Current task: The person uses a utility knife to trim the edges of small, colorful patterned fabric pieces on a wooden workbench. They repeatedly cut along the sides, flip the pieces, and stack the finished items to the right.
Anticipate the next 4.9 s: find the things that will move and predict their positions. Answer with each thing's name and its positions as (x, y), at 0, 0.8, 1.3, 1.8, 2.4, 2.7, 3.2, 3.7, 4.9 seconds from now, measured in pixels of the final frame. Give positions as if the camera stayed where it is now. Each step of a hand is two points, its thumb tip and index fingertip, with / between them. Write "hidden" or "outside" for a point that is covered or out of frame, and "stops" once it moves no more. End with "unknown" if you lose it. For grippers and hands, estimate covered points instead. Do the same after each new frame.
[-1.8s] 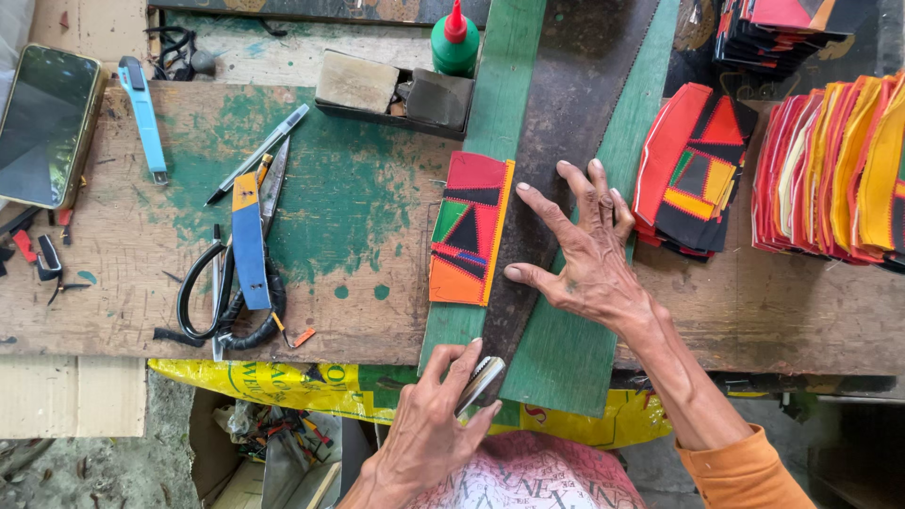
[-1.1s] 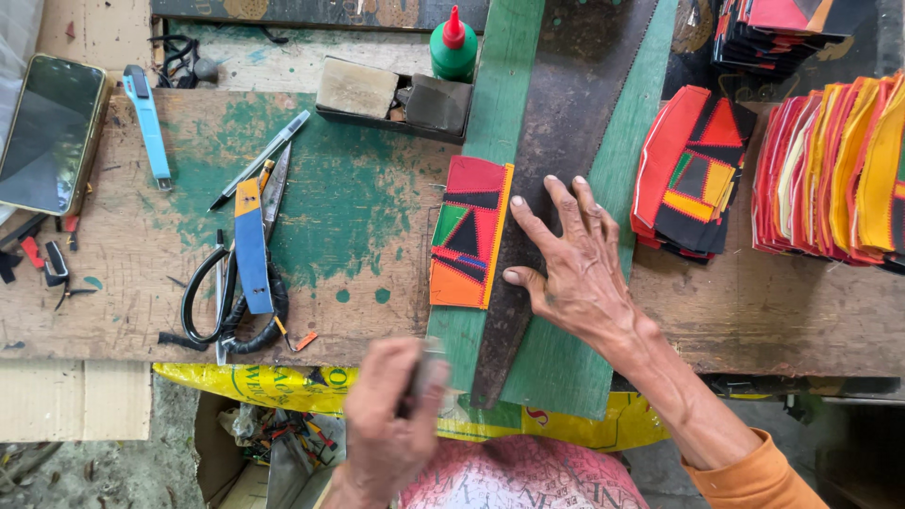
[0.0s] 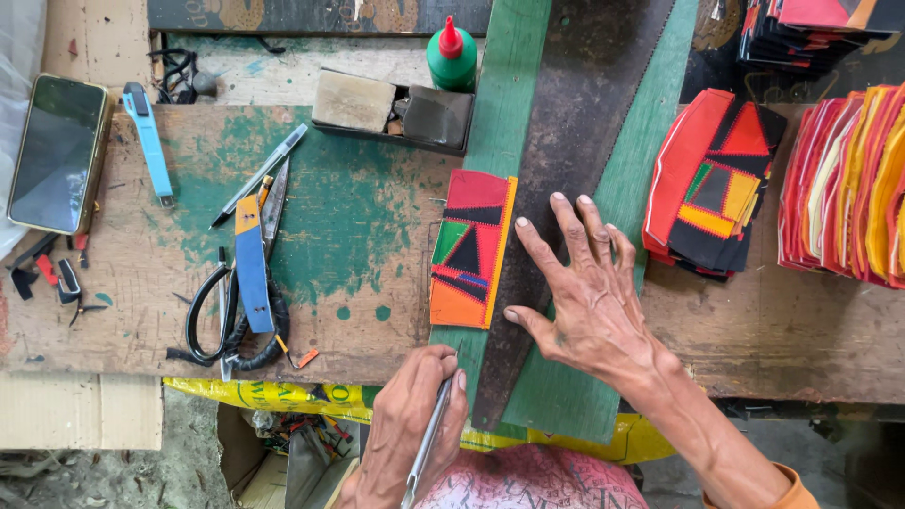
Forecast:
silver utility knife: (427, 438) (474, 284) (480, 284) (485, 284) (486, 291) (475, 368) (471, 396) (448, 334) (492, 294)
left hand: (458, 378)/(450, 365) (504, 240)/(498, 227) (509, 240)/(503, 229) (513, 240)/(505, 224) (515, 250)/(507, 241) (500, 313)/(496, 300) (493, 346)/(490, 330) (484, 287)/(478, 273) (519, 249)/(513, 239)

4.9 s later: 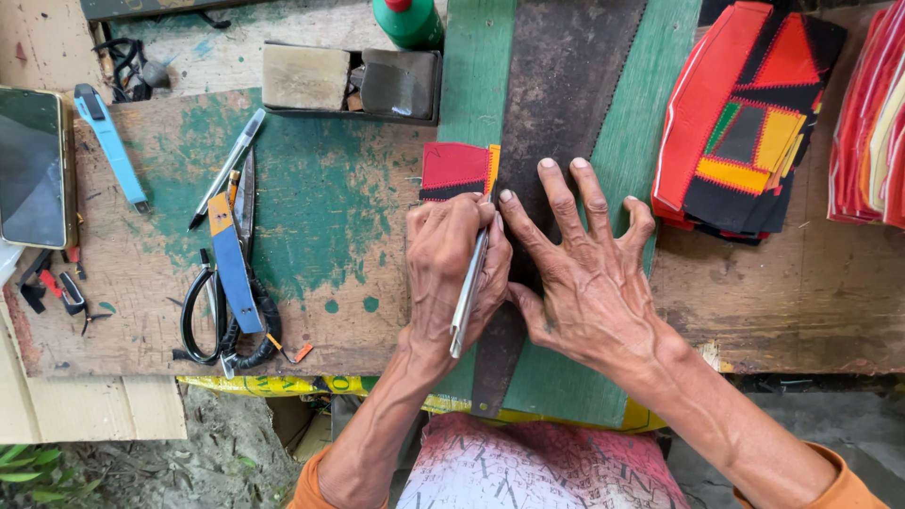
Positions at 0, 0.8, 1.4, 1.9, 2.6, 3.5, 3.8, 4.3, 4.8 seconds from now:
silver utility knife: (471, 280) (463, 378) (464, 394) (432, 321) (466, 282) (468, 324) (432, 442) (483, 423) (489, 425)
left hand: (499, 227)/(490, 216) (489, 320)/(480, 307) (485, 336)/(479, 323) (466, 269)/(463, 255) (494, 229)/(485, 216) (495, 267)/(486, 252) (437, 364)/(437, 346) (507, 400)/(465, 363) (514, 395)/(475, 359)
right hand: (516, 295)/(506, 199) (513, 296)/(508, 201) (511, 297)/(506, 202) (507, 294)/(506, 197) (514, 296)/(506, 197) (515, 289)/(503, 200) (506, 291)/(500, 206) (511, 267)/(507, 208) (520, 254)/(522, 198)

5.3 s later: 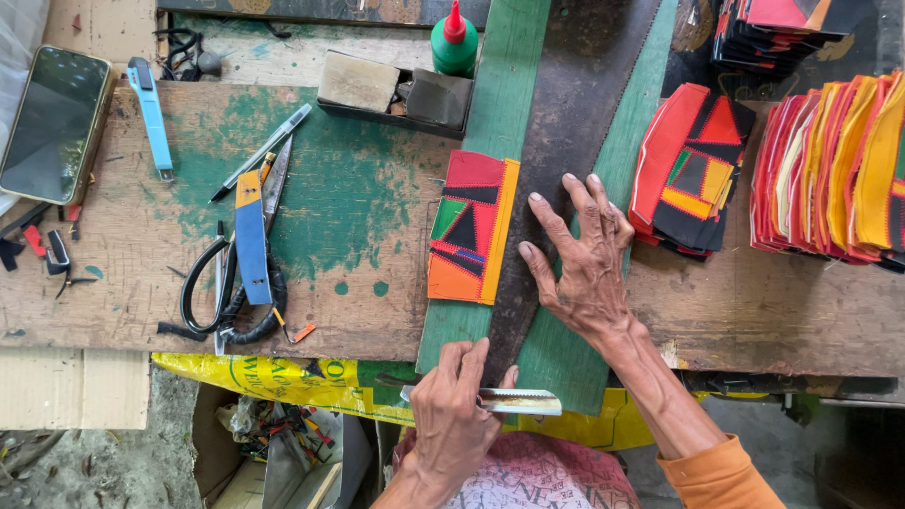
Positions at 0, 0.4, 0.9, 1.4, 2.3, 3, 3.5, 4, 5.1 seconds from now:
silver utility knife: (489, 400) (493, 397) (493, 395) (494, 394) (493, 392) (493, 392) (491, 391) (437, 370) (481, 251)
left hand: (514, 374)/(484, 335) (515, 374)/(486, 336) (515, 372)/(485, 334) (514, 372)/(485, 333) (514, 367)/(485, 333) (514, 371)/(485, 335) (512, 369)/(484, 331) (477, 341)/(469, 307) (504, 215)/(500, 192)
right hand: (525, 250)/(534, 201) (529, 248)/(526, 199) (517, 259)/(527, 198) (518, 260)/(526, 199) (517, 260)/(527, 197) (517, 260)/(528, 197) (512, 283)/(524, 194) (513, 281)/(525, 195) (520, 278)/(527, 188)

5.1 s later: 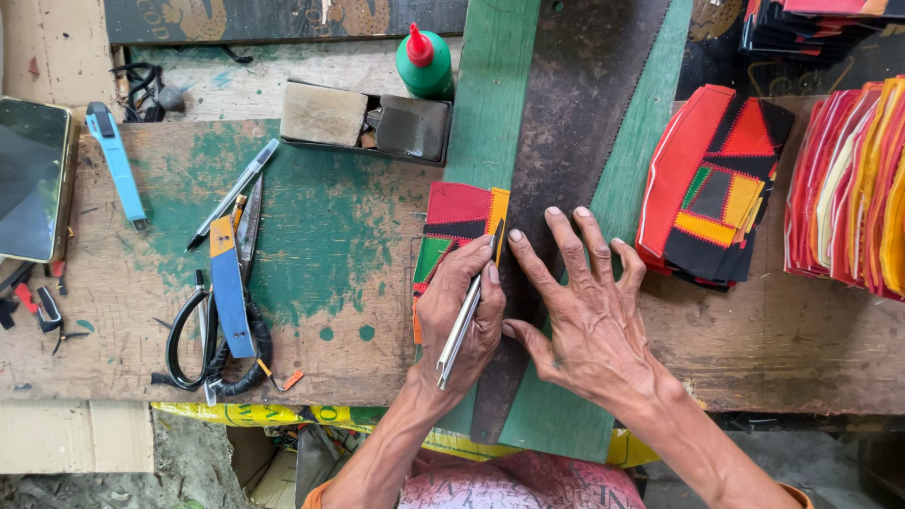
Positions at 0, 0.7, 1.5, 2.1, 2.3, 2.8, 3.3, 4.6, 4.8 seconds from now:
silver utility knife: (465, 314) (478, 309) (470, 398) (466, 427) (467, 431) (449, 331) (466, 310) (476, 414) (471, 427)
left hand: (490, 269)/(483, 244) (503, 267)/(496, 244) (494, 341)/(488, 317) (490, 376)/(483, 354) (490, 378)/(483, 353) (474, 295)/(472, 269) (492, 271)/(489, 246) (495, 357)/(493, 336) (489, 377)/(486, 360)

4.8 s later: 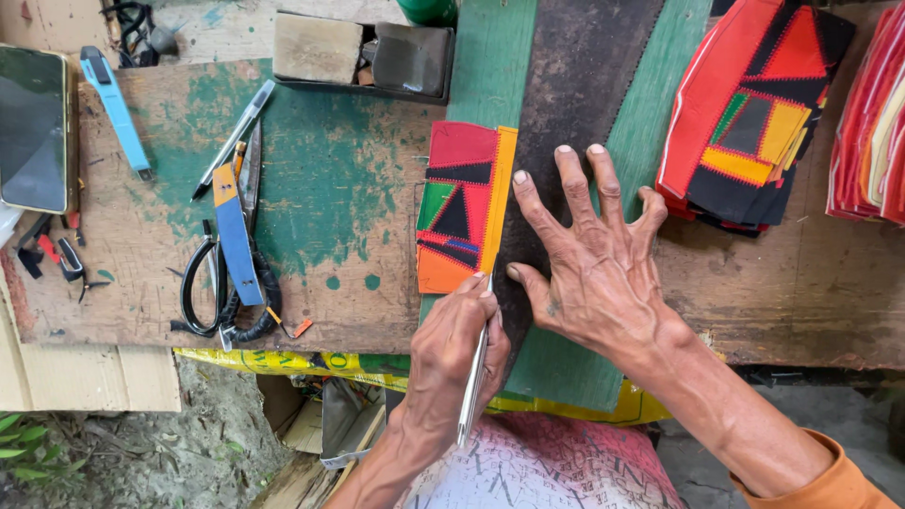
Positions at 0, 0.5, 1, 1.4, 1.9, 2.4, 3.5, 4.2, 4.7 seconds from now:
silver utility knife: (474, 370) (470, 376) (458, 272) (472, 257) (480, 263) (490, 248) (473, 370) (410, 387) (356, 399)
dark rusty saw blade: (571, 113) (571, 113) (571, 113) (571, 113) (571, 113) (571, 113) (571, 113) (571, 113) (603, 124)
left hand: (494, 322)/(490, 304) (491, 328)/(484, 307) (489, 231)/(484, 209) (498, 218)/(491, 199) (506, 216)/(498, 199) (515, 195)/(502, 191) (495, 322)/(488, 306) (436, 337)/(428, 319) (376, 360)/(368, 335)
right hand: (519, 275)/(521, 180) (519, 275)/(519, 181) (519, 272)/(521, 177) (521, 271)/(524, 174) (526, 274)/(524, 177) (530, 269)/(526, 172) (524, 273)/(524, 178) (538, 236)/(508, 177) (483, 223)/(497, 118)

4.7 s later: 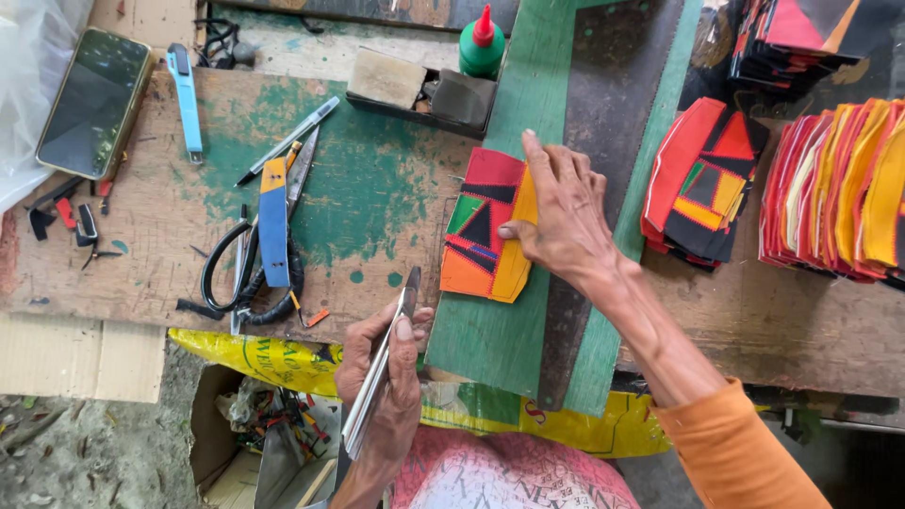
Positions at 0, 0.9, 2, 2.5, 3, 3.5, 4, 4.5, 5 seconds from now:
silver utility knife: (379, 368) (433, 329) (480, 315) (488, 322) (490, 322) (491, 322) (499, 323) (501, 323) (485, 333)
patchwork fabric piece with yellow edge: (489, 226) (527, 261) (525, 287) stops
left hand: (404, 331)/(397, 310) (456, 296)/(459, 269) (499, 283)/(502, 256) (506, 285)/(509, 259) (505, 286)/(508, 259) (504, 292)/(509, 260) (507, 290)/(510, 262) (503, 298)/(514, 261) (498, 301)/(501, 276)
right hand: (506, 228)/(531, 142) (532, 250)/(565, 198) (553, 243)/(547, 214) (552, 241)/(549, 212) (553, 241)/(550, 212) (554, 241)/(550, 211) (554, 242)/(539, 213) (552, 244)/(534, 215) (547, 244)/(532, 213)

